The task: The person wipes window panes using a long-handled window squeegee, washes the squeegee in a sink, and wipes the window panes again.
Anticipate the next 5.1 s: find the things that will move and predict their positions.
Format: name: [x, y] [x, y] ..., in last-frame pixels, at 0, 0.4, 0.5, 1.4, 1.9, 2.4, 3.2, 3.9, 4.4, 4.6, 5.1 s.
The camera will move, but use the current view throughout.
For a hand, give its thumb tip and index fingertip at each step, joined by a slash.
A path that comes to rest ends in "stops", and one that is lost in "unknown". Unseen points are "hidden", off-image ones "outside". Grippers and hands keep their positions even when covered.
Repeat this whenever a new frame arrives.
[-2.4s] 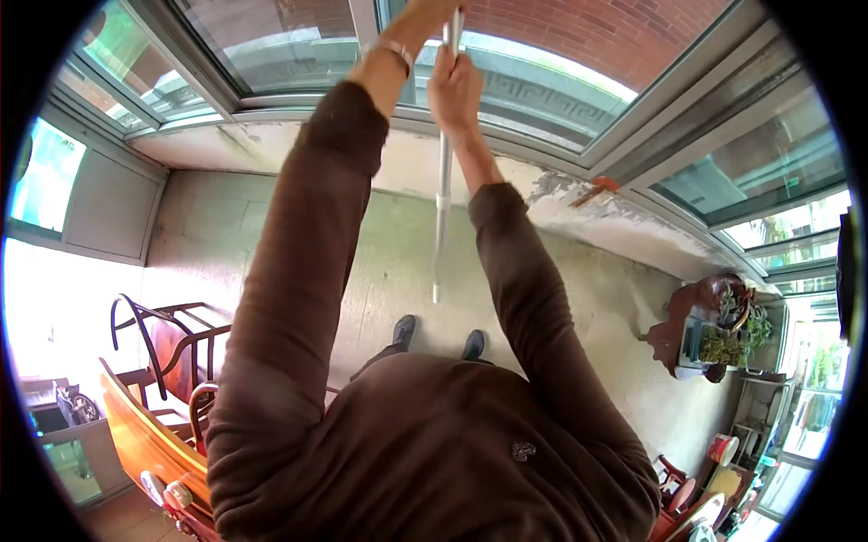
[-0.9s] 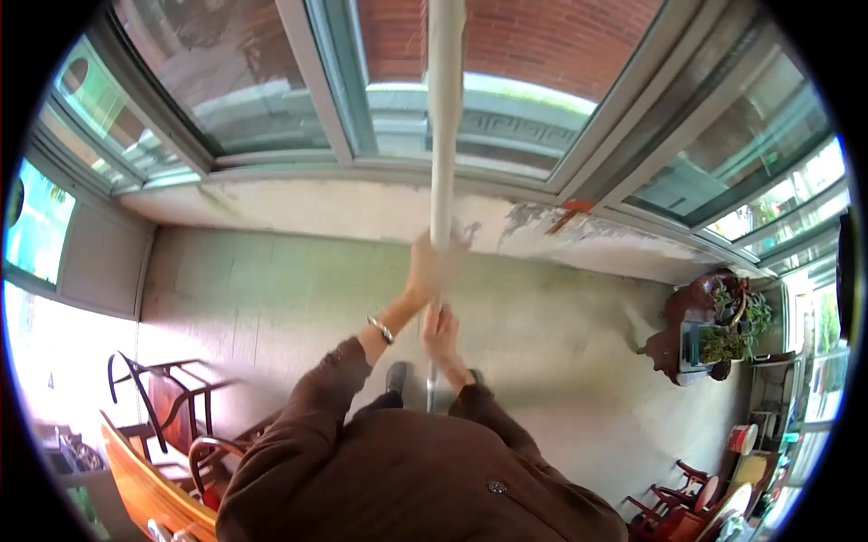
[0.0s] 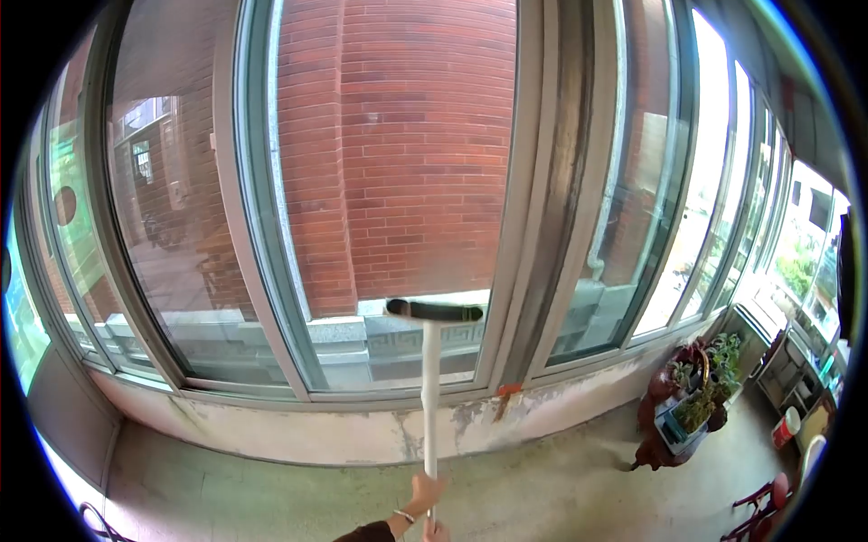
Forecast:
long-handled white window squeegee: [430, 427] [490, 447] [547, 433] hidden hidden hidden [778, 274] [737, 313] [732, 357] [743, 335] [749, 307]
left hand: [445, 476]/[437, 479] [500, 512]/[489, 505] [535, 500]/[528, 481] [616, 452]/[607, 450] [644, 470]/[641, 471] unknown
right hand: [428, 510]/[428, 521] [465, 539]/outside [506, 523]/[502, 539] [752, 522]/[742, 535] unknown

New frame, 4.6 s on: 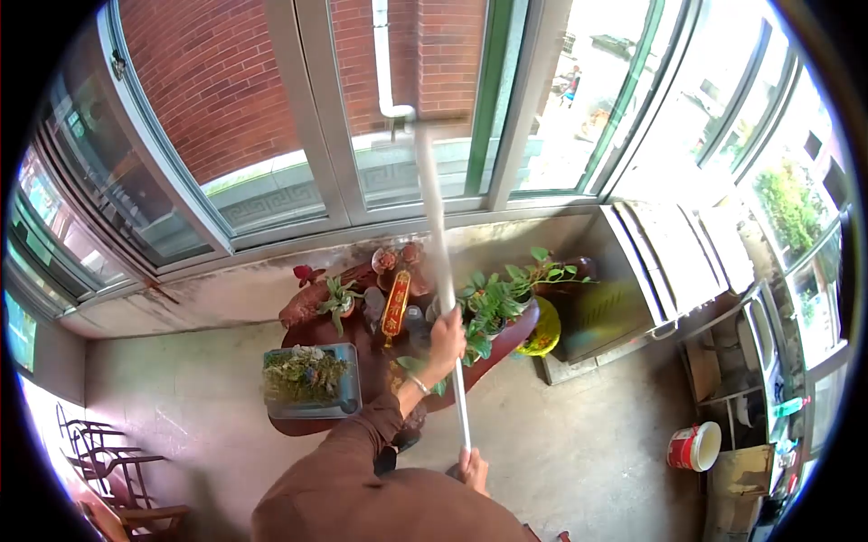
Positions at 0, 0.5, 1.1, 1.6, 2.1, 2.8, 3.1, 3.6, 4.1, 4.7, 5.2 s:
long-handled white window squeegee: [446, 291] [488, 224] [443, 302] [385, 127] [400, 258] [425, 328] [620, 378] [695, 475] [710, 464] [773, 416] [774, 395]
left hand: [457, 305]/[461, 319] [502, 218]/[494, 231] [457, 306]/[460, 326] [401, 102]/[403, 135] [409, 263]/[410, 282] [440, 335]/[441, 357] [606, 457]/[605, 449] [664, 524]/[671, 503] [674, 407]/[669, 398] [703, 391]/[699, 386] [687, 386]/[679, 382]
right hand: [464, 446]/[466, 454] [501, 372]/[493, 393] [482, 448]/[485, 459] [422, 331]/[426, 346] [426, 412]/[431, 421] [458, 477]/[462, 491] [522, 518]/[518, 523] [611, 531]/[605, 537] [657, 516]/[653, 518] [771, 416]/[767, 420] [778, 386]/[777, 387]

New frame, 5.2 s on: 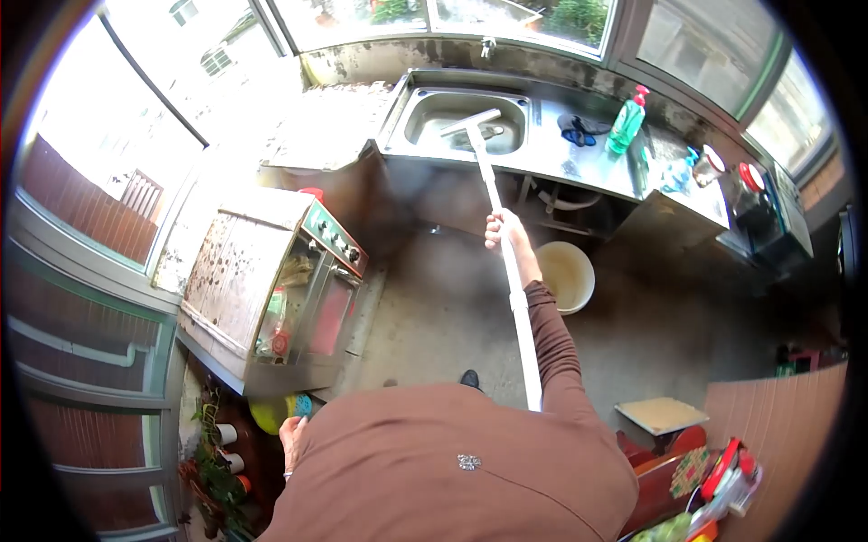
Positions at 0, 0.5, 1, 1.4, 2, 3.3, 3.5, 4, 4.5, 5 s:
long-handled white window squeegee: [503, 233] [521, 193] [494, 147] [514, 154] [539, 160] [520, 148] [515, 153] [514, 140] [497, 232] [407, 433]
left hand: [306, 418]/[301, 418] [386, 266]/[391, 268] [489, 141]/[499, 147] [522, 153]/[520, 158] [546, 152]/[549, 166] [539, 150]/[541, 163] [539, 159]/[541, 170] [539, 147]/[543, 162] [508, 205]/[526, 211] [395, 413]/[410, 412]
right hand: [493, 212]/[491, 218] [524, 198]/[527, 197] [516, 165]/[520, 162] [532, 178]/[531, 184] [577, 214]/[577, 214] [553, 207]/[557, 207] [547, 204]/[552, 204] [564, 203]/[569, 203] [582, 199]/[585, 197] [472, 286]/[468, 277]

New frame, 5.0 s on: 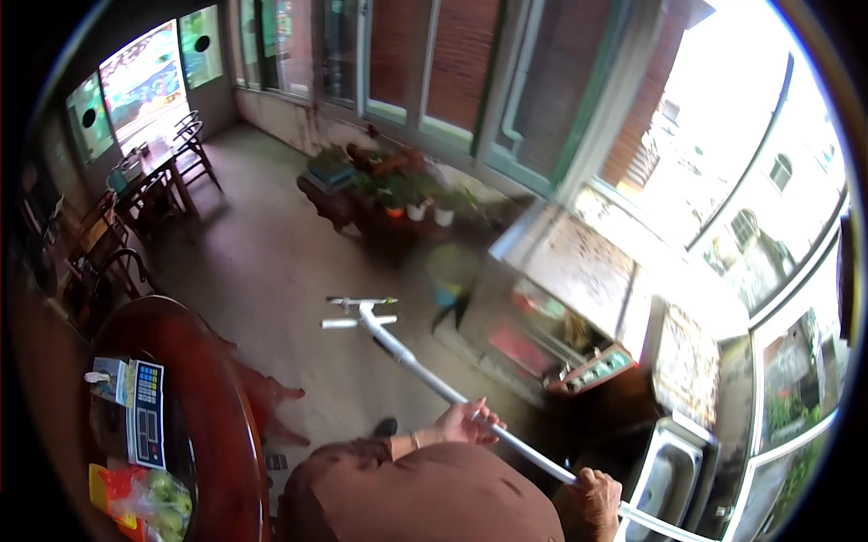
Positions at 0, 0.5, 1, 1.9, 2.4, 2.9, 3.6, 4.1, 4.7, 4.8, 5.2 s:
long-handled white window squeegee: [461, 404] [324, 309] [307, 200] [250, 153] [246, 119] [239, 114] [251, 80] [268, 56] [265, 42] [263, 38] [261, 24]
left hand: [482, 400]/[480, 413] [330, 301]/[332, 312] [308, 196]/[313, 198] [254, 148]/[256, 147] [248, 114]/[249, 113] [243, 108]/[243, 109] [248, 72]/[251, 75] [259, 52]/[264, 53] [253, 49]/[256, 51] [255, 43]/[257, 44] [262, 19]/[264, 19]
right hand: [570, 487]/[581, 485] [470, 357]/[476, 357] [423, 195]/[428, 194] [315, 136]/[315, 134] [302, 121]/[303, 119] [288, 111]/[288, 111] [261, 107]/[263, 109] [268, 95]/[269, 97] [256, 76]/[258, 75] [256, 67]/[258, 67] [258, 38]/[260, 40]

